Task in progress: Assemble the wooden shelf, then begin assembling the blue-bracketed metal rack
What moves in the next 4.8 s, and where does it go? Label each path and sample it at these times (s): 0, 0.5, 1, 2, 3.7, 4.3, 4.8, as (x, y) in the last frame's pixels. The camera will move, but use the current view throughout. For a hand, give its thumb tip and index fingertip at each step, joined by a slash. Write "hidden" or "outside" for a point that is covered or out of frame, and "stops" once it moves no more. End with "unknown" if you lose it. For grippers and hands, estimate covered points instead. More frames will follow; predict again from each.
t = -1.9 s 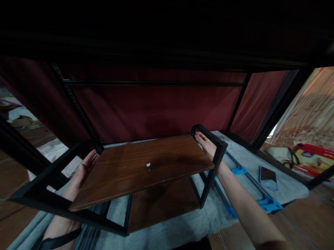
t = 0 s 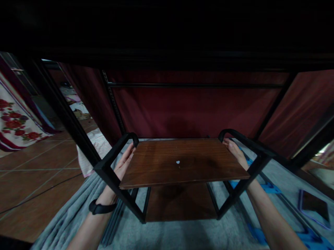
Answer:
left hand: (133, 153)/(131, 144) (132, 153)/(132, 144) (123, 155)/(132, 146) (109, 154)/(119, 147) (90, 187)/(95, 181) (82, 182)/(83, 176) (95, 161)/(100, 156)
right hand: (230, 144)/(224, 140) (238, 149)/(231, 147) (242, 155)/(234, 152) (249, 170)/(242, 167) (261, 185)/(257, 183) (286, 178)/(279, 177) (269, 147)/(267, 142)

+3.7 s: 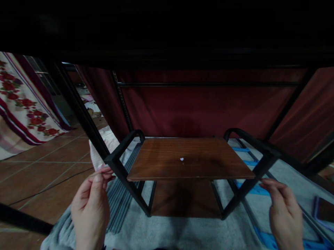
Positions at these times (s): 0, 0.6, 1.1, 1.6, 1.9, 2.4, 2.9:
left hand: (104, 177)/(107, 172) (97, 173)/(97, 167) (108, 154)/(112, 150) (111, 161)/(119, 156) (112, 155)/(117, 148) (111, 154)/(118, 153) (107, 145)/(113, 141)
right hand: (269, 186)/(265, 184) (297, 180)/(289, 179) (279, 147)/(277, 142) unknown

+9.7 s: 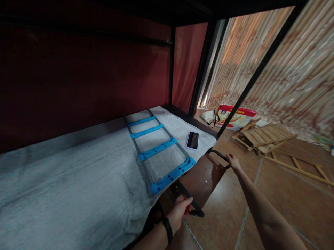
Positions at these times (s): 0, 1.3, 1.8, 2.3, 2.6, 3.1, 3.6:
left hand: (194, 198)/(191, 201) (174, 220)/(172, 227) (131, 231)/(134, 237) (95, 244)/(111, 228) (92, 248)/(109, 229) outside/(90, 243) outside
right hand: (227, 157)/(225, 156) (232, 164)/(229, 163) unknown

